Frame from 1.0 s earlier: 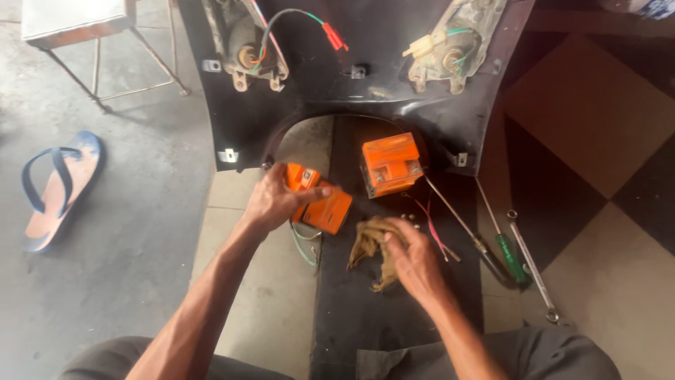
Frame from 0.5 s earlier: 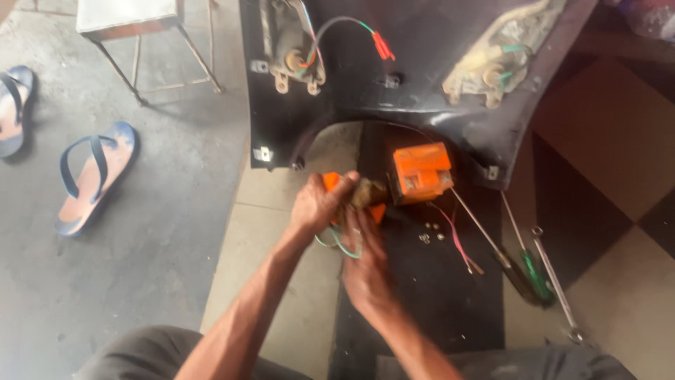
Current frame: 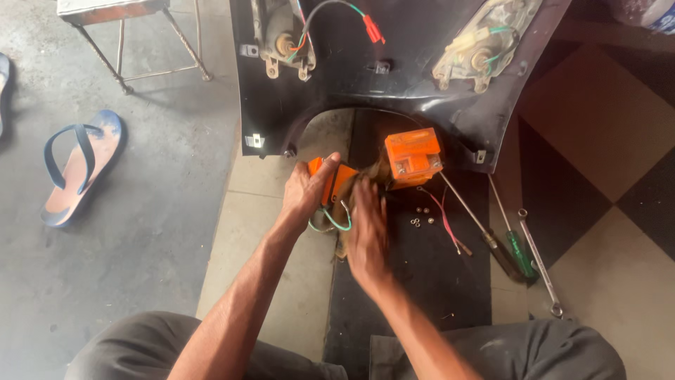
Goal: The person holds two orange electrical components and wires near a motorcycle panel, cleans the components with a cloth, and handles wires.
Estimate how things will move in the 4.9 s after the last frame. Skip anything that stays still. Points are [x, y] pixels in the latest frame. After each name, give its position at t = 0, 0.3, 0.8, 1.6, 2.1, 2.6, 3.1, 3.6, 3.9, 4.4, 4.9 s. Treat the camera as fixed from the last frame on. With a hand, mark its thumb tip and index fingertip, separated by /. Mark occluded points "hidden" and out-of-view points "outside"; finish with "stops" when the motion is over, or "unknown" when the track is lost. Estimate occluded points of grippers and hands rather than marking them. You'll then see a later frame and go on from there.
orange and black battery with green wire: [337, 184] [338, 182] [341, 187] [332, 183] [346, 188] [339, 184] [329, 170] [329, 171] [331, 175] [340, 171] [331, 174]
brown cleaning cloth: [354, 203] [356, 200] [372, 215] [345, 178] [382, 234] [369, 185] [345, 160] [356, 200] [354, 186] [353, 231] [350, 148]
left hand: [334, 157]/[315, 174] [335, 155]/[313, 167] [332, 158]/[316, 176] [330, 156]/[313, 176] [340, 160]/[319, 160] [312, 151]/[320, 172] [331, 196]/[303, 154] [328, 201]/[305, 163] [333, 206]/[309, 165] stops
right hand: [354, 215]/[359, 184] [357, 227]/[356, 199] [390, 204]/[390, 184] [341, 183]/[350, 157] [387, 217]/[388, 195] [373, 192]/[376, 173] [351, 164]/[351, 148] [332, 147]/[329, 135] [354, 192]/[359, 173] [372, 233]/[367, 218] [344, 164]/[342, 148]

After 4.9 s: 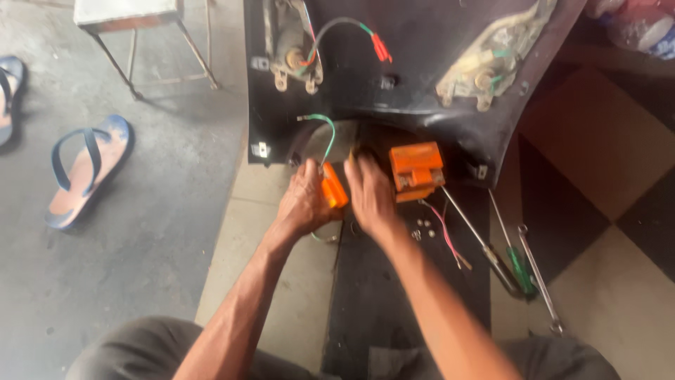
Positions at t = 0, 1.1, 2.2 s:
orange and black battery with green wire: [339, 186] [349, 198] [343, 195]
brown cleaning cloth: [358, 160] [370, 222] [365, 198]
left hand: [341, 212]/[318, 174] [345, 178]/[321, 191] [348, 177]/[331, 180]
right hand: [352, 176]/[350, 160] [357, 234]/[372, 208] [343, 236]/[363, 202]

